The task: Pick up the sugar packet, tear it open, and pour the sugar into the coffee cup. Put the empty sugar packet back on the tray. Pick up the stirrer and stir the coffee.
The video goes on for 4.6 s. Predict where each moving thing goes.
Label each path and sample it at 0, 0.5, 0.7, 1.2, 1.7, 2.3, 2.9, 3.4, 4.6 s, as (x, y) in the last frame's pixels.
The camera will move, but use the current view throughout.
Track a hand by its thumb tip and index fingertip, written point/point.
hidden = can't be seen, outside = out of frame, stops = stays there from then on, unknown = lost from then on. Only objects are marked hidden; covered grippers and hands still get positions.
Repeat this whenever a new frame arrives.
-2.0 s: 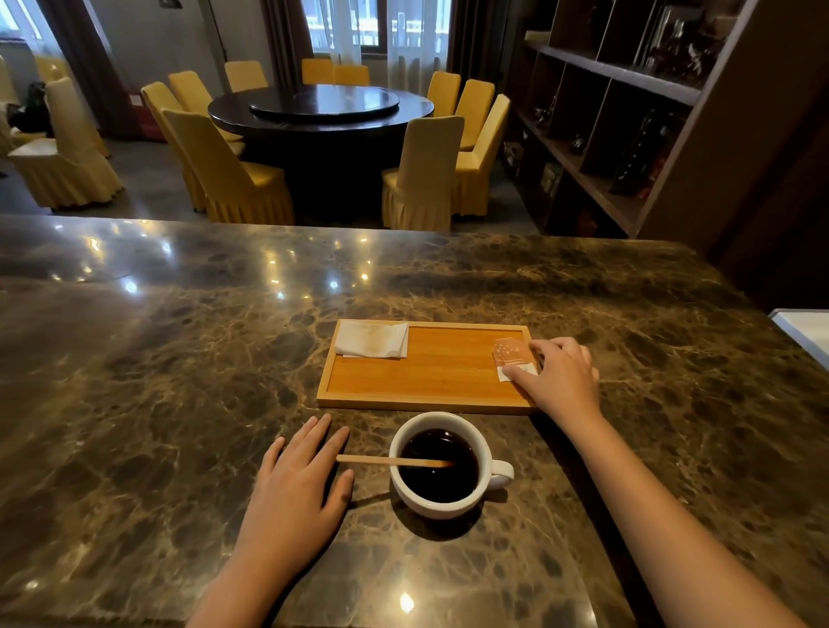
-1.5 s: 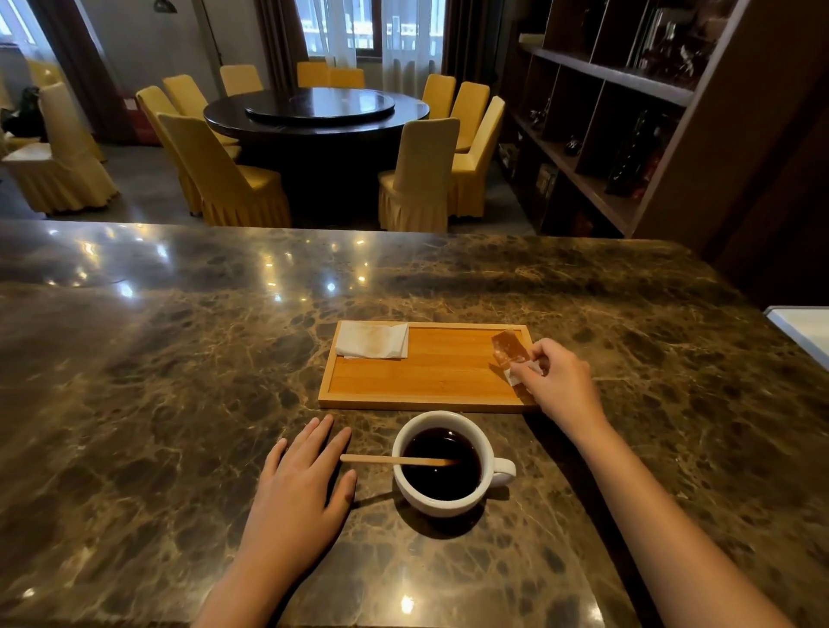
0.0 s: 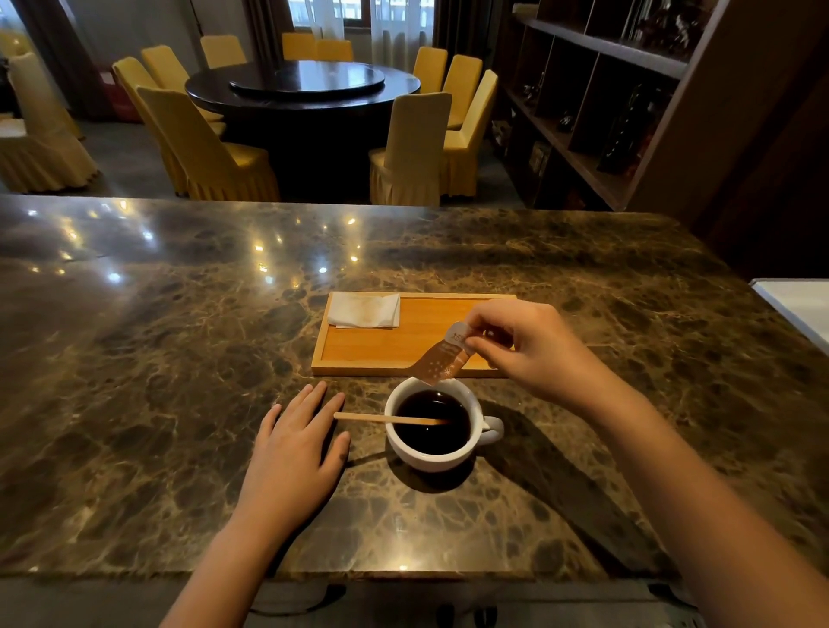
brown and white sugar packet: (443, 356) (446, 365) (442, 364) (456, 353) (481, 329) (498, 325) (493, 314) stops
wooden stirrer: (390, 418) (390, 418) (390, 418) (390, 418) (390, 418) (390, 418) (390, 418) (390, 418) (497, 402)
right hand: (465, 343)/(461, 344) (466, 350)/(463, 350) (458, 352)/(459, 355) (473, 351)/(464, 327) (495, 338)/(497, 335) (512, 321)/(518, 321) (491, 331)/(485, 335) (432, 346)/(426, 327) (510, 395)/(497, 396)

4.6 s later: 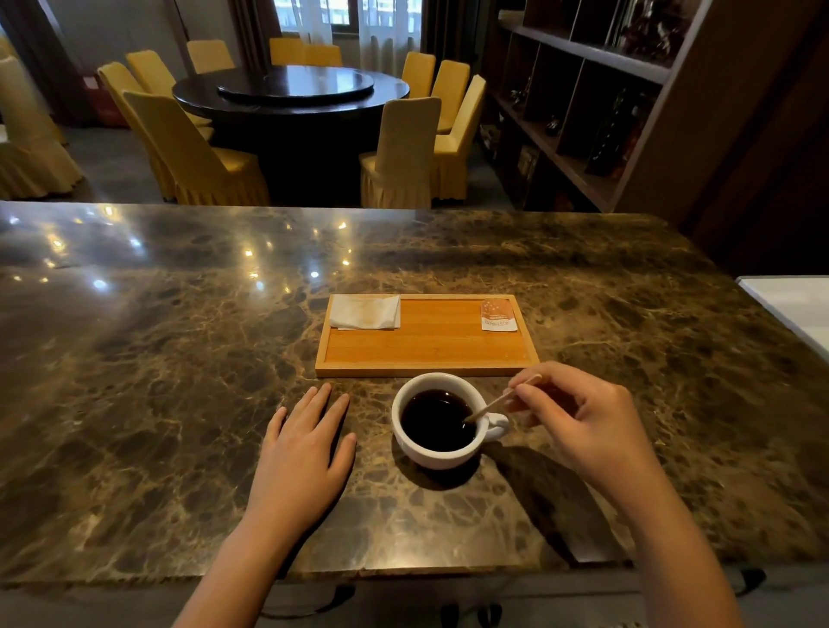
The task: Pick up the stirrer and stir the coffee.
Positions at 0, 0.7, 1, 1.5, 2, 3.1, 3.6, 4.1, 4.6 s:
wooden stirrer: (501, 399) (488, 393) (490, 413) (468, 391) (488, 413) (460, 403) (496, 418) (541, 387) (522, 319)
right hand: (516, 391)/(504, 392) (507, 384)/(491, 386) (498, 397)/(488, 407) (488, 378)/(476, 384) (496, 394)/(486, 402) (479, 398)/(461, 393) (514, 402)/(499, 408) (582, 364)/(565, 371) (564, 295)/(543, 288)

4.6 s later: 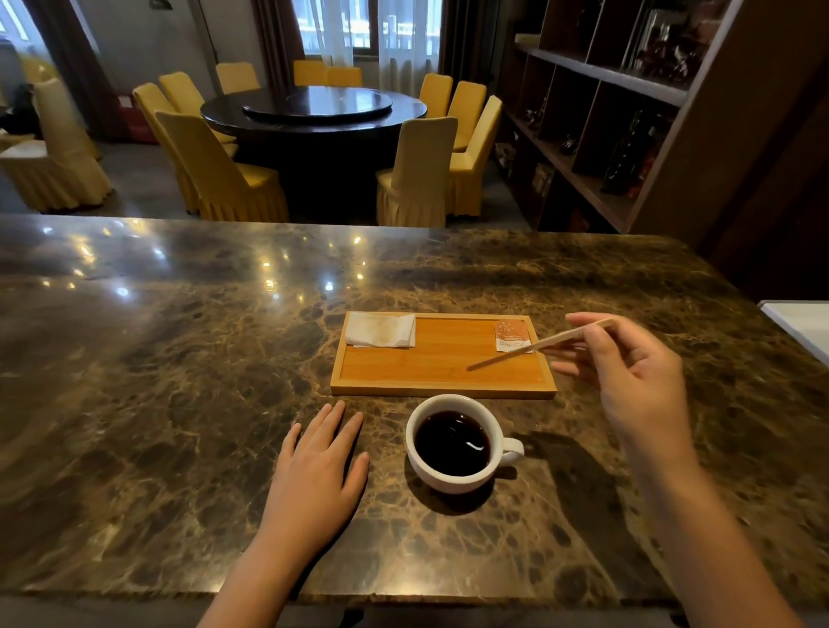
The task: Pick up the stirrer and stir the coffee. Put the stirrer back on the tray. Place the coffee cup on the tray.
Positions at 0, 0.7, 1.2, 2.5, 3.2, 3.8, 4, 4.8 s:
wooden stirrer: (539, 344) (380, 338) (377, 358) stops
white coffee cup: (455, 444) (455, 444) (455, 444) (453, 444) (468, 418) (461, 318) (458, 322) (456, 326)
right hand: (581, 322)/(560, 315) (387, 345)/(377, 338) (377, 389)/(376, 370) (502, 443)/(496, 452) (518, 409)/(508, 424) (505, 314)/(495, 327) (499, 317)/(490, 330) (495, 317)/(488, 329)

